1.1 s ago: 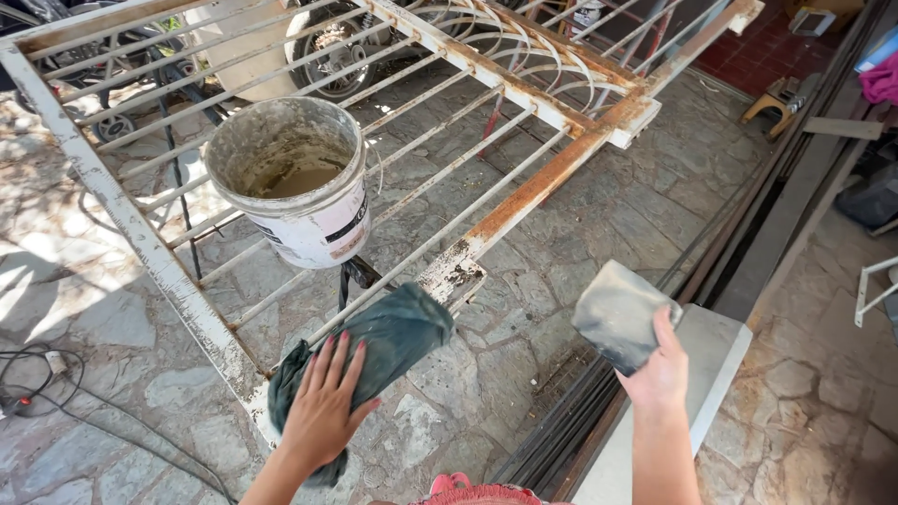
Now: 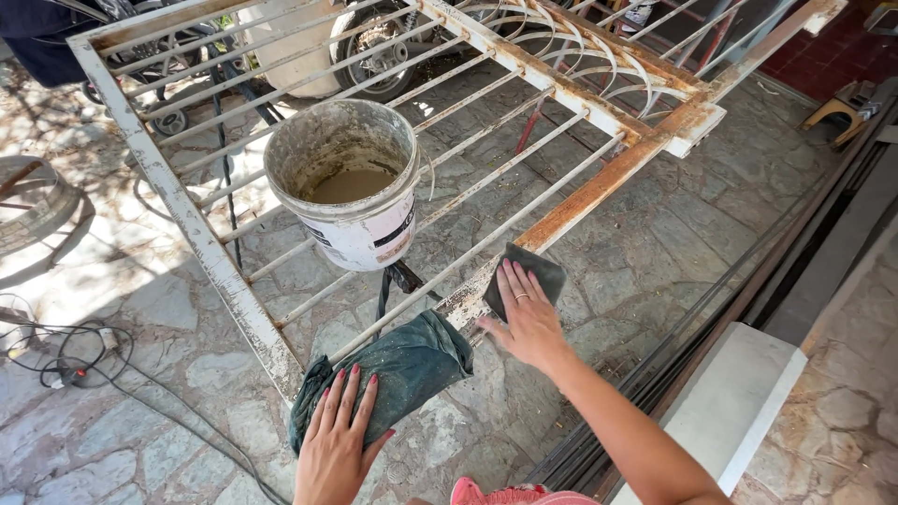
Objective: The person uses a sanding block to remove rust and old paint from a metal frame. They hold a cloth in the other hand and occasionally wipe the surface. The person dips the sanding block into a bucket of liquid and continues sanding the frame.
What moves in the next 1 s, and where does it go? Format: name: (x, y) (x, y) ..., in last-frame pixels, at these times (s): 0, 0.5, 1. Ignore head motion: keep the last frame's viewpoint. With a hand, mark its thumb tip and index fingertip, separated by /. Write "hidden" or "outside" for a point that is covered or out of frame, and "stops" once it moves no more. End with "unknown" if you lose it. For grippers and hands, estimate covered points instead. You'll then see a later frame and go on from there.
dark gray sanding block: (526, 282) (500, 281) (488, 287)
dark green cloth: (383, 379) (380, 357) (382, 355)
left hand: (396, 434)/(374, 377) (397, 411)/(372, 358) (397, 411)/(374, 358)
right hand: (462, 336)/(489, 275) (442, 317)/(471, 268) (422, 320)/(463, 270)

